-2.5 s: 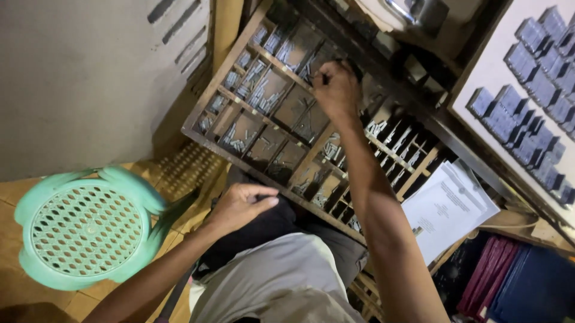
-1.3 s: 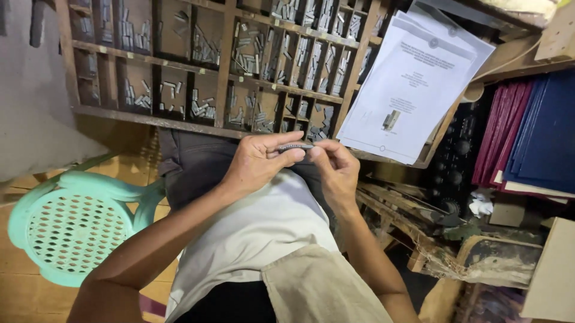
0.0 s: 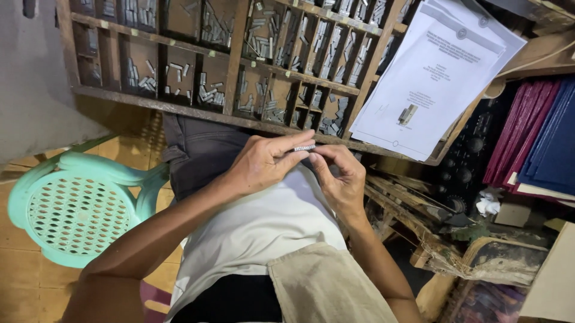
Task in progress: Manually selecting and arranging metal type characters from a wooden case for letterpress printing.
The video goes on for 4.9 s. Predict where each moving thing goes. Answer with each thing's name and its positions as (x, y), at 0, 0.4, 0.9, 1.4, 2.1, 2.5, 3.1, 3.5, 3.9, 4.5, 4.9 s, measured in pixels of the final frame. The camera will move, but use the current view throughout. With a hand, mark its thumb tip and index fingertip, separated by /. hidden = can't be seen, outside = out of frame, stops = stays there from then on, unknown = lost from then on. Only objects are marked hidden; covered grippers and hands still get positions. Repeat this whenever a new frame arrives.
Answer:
short line of metal type characters: (304, 148) (306, 151) (304, 152) (302, 153) (300, 148) (304, 150) (302, 145) (288, 140) (314, 74) outside outside
left hand: (304, 150)/(315, 128) (308, 159)/(318, 145) (310, 159)/(319, 149) (311, 157)/(318, 147) (313, 152)/(319, 132) (312, 156)/(320, 135) (306, 150)/(312, 127) (287, 154)/(293, 115) (293, 158)/(305, 121) (241, 124)/(227, 76) (205, 96)/(185, 55)
right hand: (311, 153)/(311, 147) (319, 155)/(319, 152) (325, 154)/(324, 154) (326, 155)/(325, 154) (323, 156)/(316, 151) (321, 156)/(315, 151) (317, 153)/(313, 148) (289, 159)/(283, 147) (286, 167)/(283, 163) (479, 5)/outside unknown

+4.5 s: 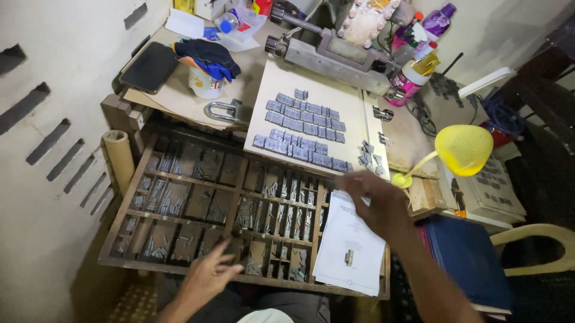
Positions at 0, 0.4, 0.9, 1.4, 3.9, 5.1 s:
short line of metal type characters: (307, 150) (322, 94) (321, 102) (320, 101) (306, 102) hidden
left hand: (241, 269)/(230, 239) (208, 258)/(197, 232) (205, 256)/(193, 233) (206, 255)/(195, 234) (169, 94)/(153, 76) (143, 253)/(128, 230)
right hand: (342, 192)/(336, 184) (318, 87)/(321, 94) (323, 99)/(316, 99) (308, 93)/(314, 97) (315, 320)/(312, 318) (317, 315)/(315, 312)

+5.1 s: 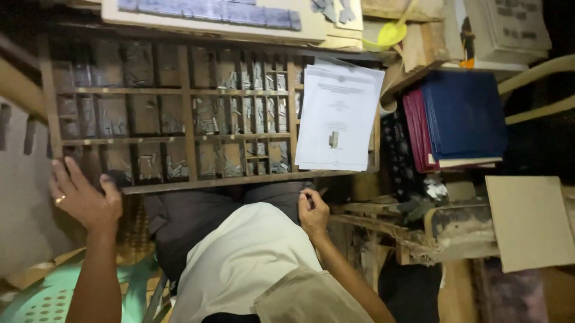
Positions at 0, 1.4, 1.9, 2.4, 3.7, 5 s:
left hand: (100, 177)/(67, 159) (325, 193)/(335, 188) (338, 184)/(338, 185) (233, 155)/(240, 157) (135, 151)/(101, 133) (134, 153)/(106, 135)

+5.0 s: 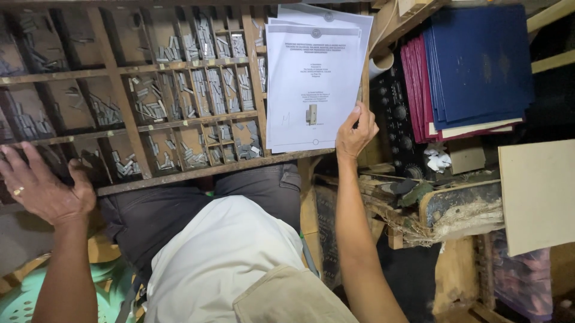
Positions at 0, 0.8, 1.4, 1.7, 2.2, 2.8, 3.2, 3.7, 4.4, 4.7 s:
stack of printed white paper sheets: (315, 83) (315, 83) (315, 83) (315, 83) (315, 90) (311, 93) (326, 118) (299, 143) (309, 127) (225, 133)
small rectangular metal block: (312, 114) (313, 114) (236, 129) (147, 56) (140, 55) stops
left hand: (71, 159)/(26, 144) (64, 167)/(13, 154) (59, 174)/(9, 158) (58, 176)/(9, 160) (75, 161)/(39, 145) (254, 151)/(249, 118) (274, 137)/(251, 107) (252, 135)/(239, 114) (246, 124)/(241, 122) (184, 120)/(179, 111)
right hand: (358, 110)/(356, 103) (315, 118)/(321, 113) (212, 133)/(204, 118) (111, 66)/(114, 39) (345, 135)/(348, 129) (342, 112)/(352, 109) (341, 156)/(345, 150) (329, 148)/(335, 143) (326, 140)/(330, 140) (278, 129)/(278, 123)

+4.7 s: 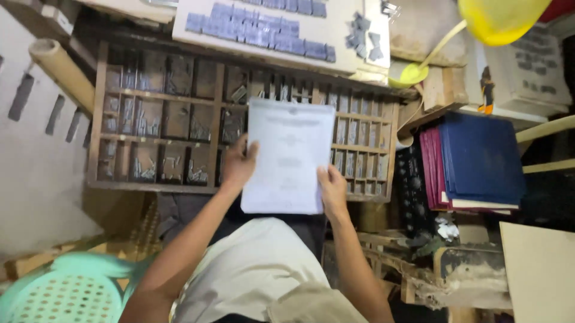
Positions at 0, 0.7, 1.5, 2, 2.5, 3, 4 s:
wooden compartment type case drawer: (235, 126) (235, 126) (241, 81) (235, 77) (235, 77) (235, 77) (240, 101)
stack of printed white paper sheets: (287, 157) (278, 88) stops
left hand: (259, 142)/(255, 135) (84, 195)/(72, 201) (94, 65)/(123, 72) outside/(31, 10) outside unknown
right hand: (321, 166)/(320, 163) (383, 209)/(375, 213) (367, 118)/(364, 121) (330, 144)/(336, 143) (345, 146)/(344, 143) (448, 164)/(434, 145) (356, 152)/(357, 161)

